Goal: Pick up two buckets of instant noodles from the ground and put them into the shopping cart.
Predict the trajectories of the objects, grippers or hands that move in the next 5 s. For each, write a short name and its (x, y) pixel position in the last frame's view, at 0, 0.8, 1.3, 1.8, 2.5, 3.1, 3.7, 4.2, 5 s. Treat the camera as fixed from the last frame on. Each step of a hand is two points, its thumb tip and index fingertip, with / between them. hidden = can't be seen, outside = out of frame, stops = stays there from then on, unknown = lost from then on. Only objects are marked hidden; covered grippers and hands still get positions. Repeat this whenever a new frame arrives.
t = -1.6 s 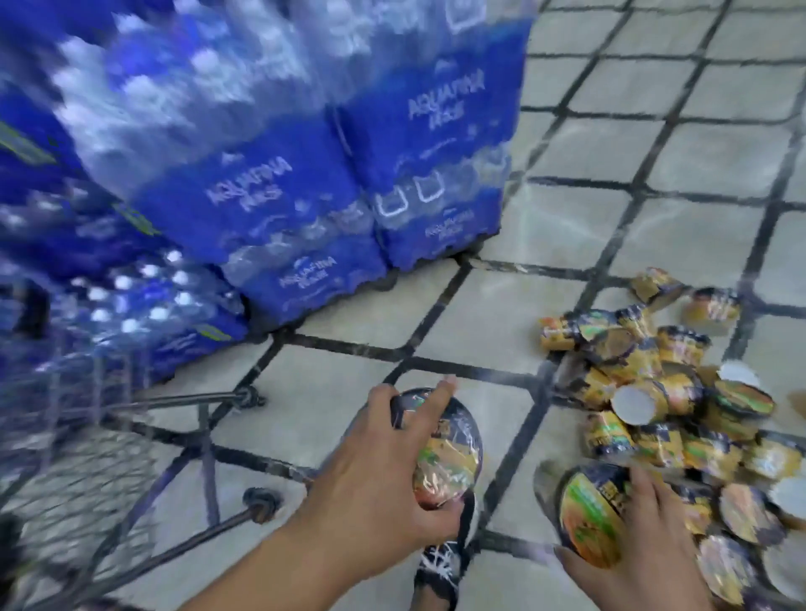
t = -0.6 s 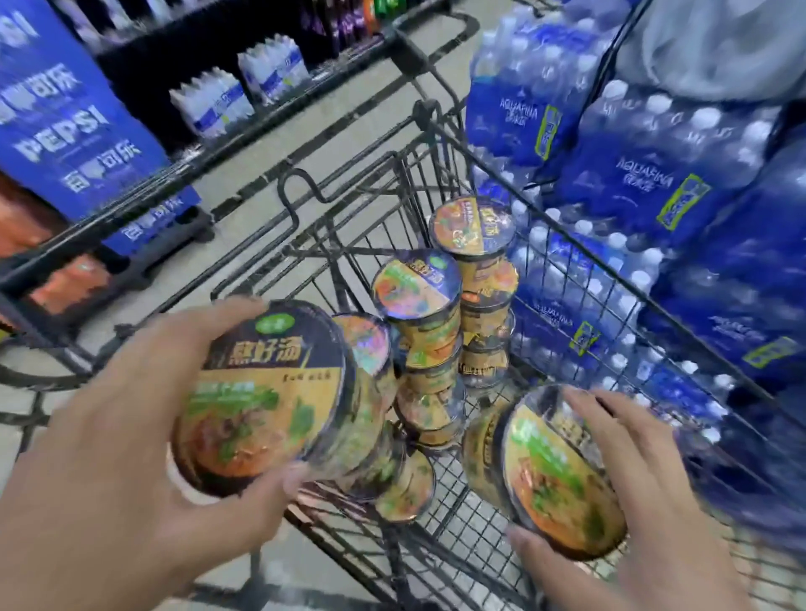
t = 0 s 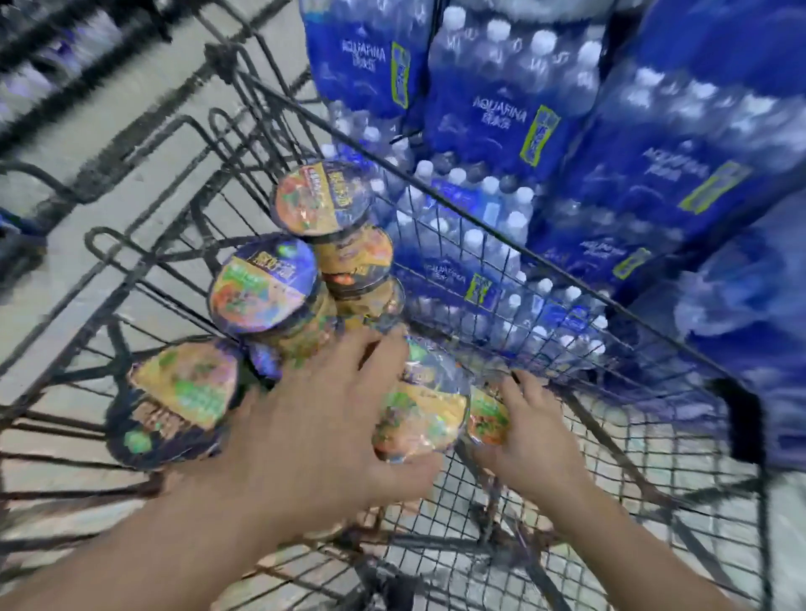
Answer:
yellow instant noodle bucket: (413, 401) (444, 348) (466, 337) hidden hidden hidden hidden (468, 361) (468, 361)
yellow instant noodle bucket: (489, 413) (500, 371) (504, 361) hidden hidden hidden hidden (501, 372) (501, 372)
yellow instant noodle bucket: hidden hidden hidden hidden outside outside outside hidden (471, 342)
yellow instant noodle bucket: hidden hidden hidden hidden outside outside outside hidden (547, 349)
left hand: (439, 467)/(407, 354) (464, 378)/(439, 340) (494, 348)/(473, 337) outside outside outside outside outside (493, 389)/(480, 284)
right hand: (464, 441)/(491, 375) (488, 394)/(517, 356) (511, 383)/(544, 338) outside outside outside outside outside (510, 371)/(543, 333)

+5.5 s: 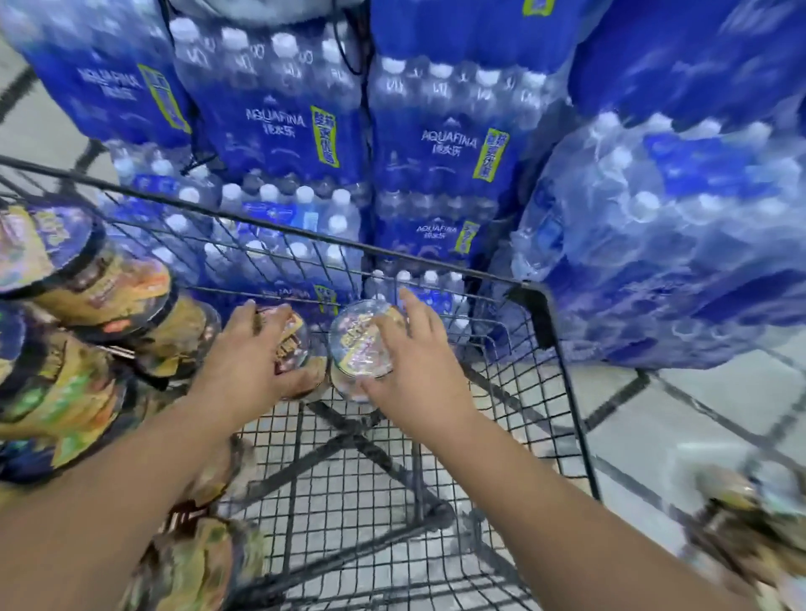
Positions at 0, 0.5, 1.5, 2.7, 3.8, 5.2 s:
yellow instant noodle bucket: (285, 343) (281, 369) stops
yellow instant noodle bucket: outside outside outside outside outside (238, 316)
yellow instant noodle bucket: outside outside outside outside (575, 536) (360, 315)
left hand: (317, 372)/(282, 304) outside outside outside outside/(282, 534) (444, 376)/(426, 323)
right hand: (356, 377)/(374, 316) outside outside outside outside/(583, 484) (640, 478)/(676, 389)

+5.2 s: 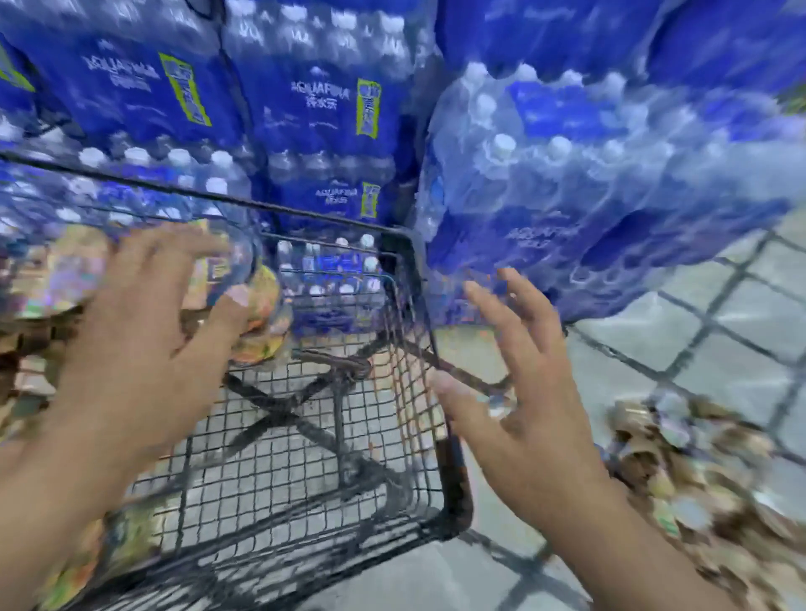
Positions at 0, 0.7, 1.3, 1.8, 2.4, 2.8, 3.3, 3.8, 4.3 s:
yellow instant noodle bucket: (663, 483) (663, 483) (665, 483) (666, 473) (794, 478) outside outside (144, 407) (168, 429)
yellow instant noodle bucket: (724, 600) (724, 600) (723, 591) (722, 591) outside outside (185, 446) (225, 407) (232, 417)
left hand: (241, 297)/(232, 250) outside/(804, 518) (653, 493)/(671, 458) (662, 487)/(676, 458) (796, 516)/(800, 421) outside/(707, 524) (30, 520)/outside (181, 440)/(157, 360) (196, 469)/(188, 387)
right hand: (437, 376)/(467, 290) outside (718, 585)/(747, 580) (707, 587)/(737, 582) (805, 527)/outside outside/(778, 449) (180, 504)/(197, 392) (237, 450)/(240, 368) (245, 472)/(251, 390)

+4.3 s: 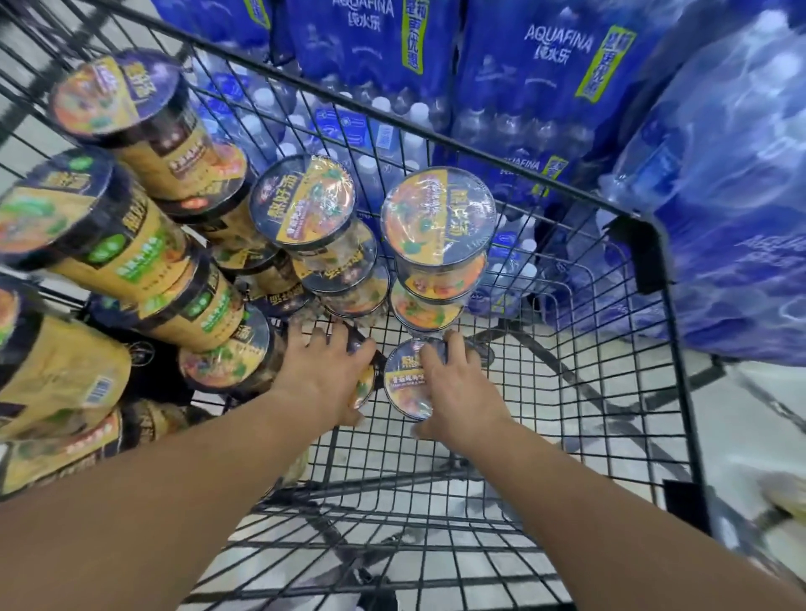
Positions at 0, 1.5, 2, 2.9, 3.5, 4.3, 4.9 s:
yellow instant noodle bucket: (346, 372) hidden hidden hidden (328, 384) stops
yellow instant noodle bucket: outside outside outside outside outside (367, 491) (325, 491)
yellow instant noodle bucket: outside outside outside outside outside (438, 493) (417, 492)
left hand: (366, 417)/(366, 336) outside outside outside unknown
right hand: (410, 434)/(424, 354) outside outside outside outside (450, 529)/(405, 439) (441, 521)/(378, 455)

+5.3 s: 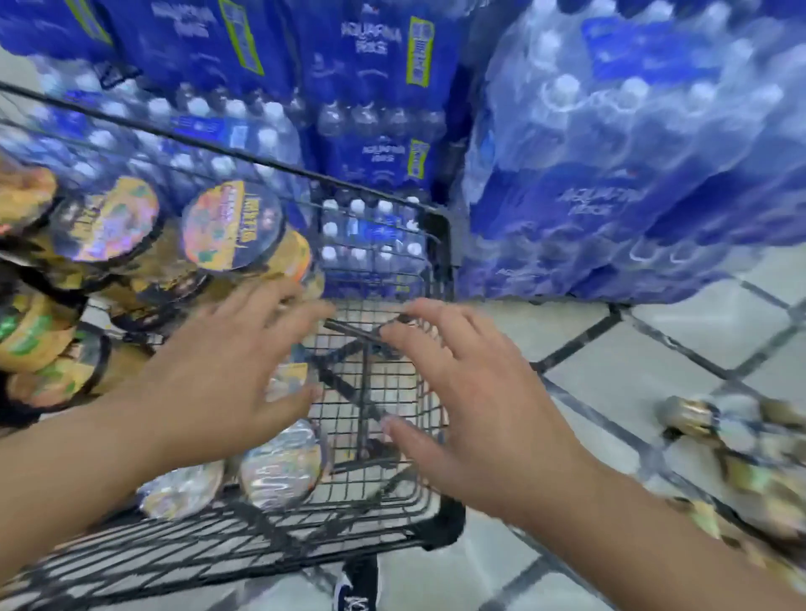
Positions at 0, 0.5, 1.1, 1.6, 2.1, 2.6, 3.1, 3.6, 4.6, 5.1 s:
yellow instant noodle bucket: (701, 527) (701, 527) (701, 527) (708, 522) (783, 552) outside outside (137, 358) hidden hidden
yellow instant noodle bucket: outside outside outside outside outside outside (350, 543) (229, 365) hidden hidden
left hand: (324, 393)/(332, 306) outside (740, 589)/(778, 576) (699, 541)/(726, 559) (774, 576)/(802, 551) outside outside (158, 413)/(122, 309) outside outside
right hand: (383, 423)/(384, 329) outside outside outside outside outside outside/(317, 404) (201, 417)/(219, 336) outside outside

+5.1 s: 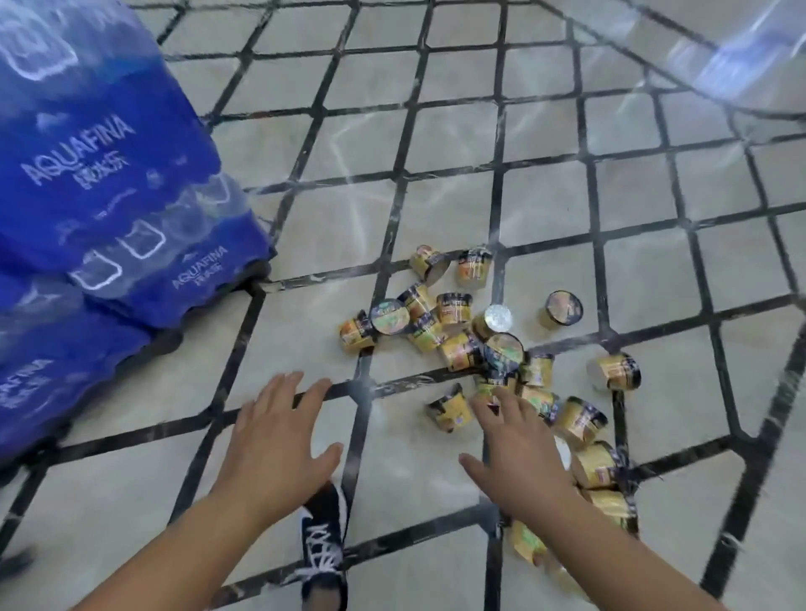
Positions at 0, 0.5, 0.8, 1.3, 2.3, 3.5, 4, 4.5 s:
yellow instant noodle bucket: (358, 331) (358, 331) (356, 332) (331, 335) hidden hidden hidden hidden
yellow instant noodle bucket: (450, 409) (446, 398) (452, 402) (420, 377) hidden hidden hidden hidden
left hand: (343, 437)/(328, 374) (376, 337)/(375, 300) (381, 340)/(384, 299) (339, 355)/(337, 307) unknown
right hand: (457, 452)/(470, 394) (426, 406)/(435, 376) (439, 404)/(449, 379) (404, 387)/(418, 350) unknown

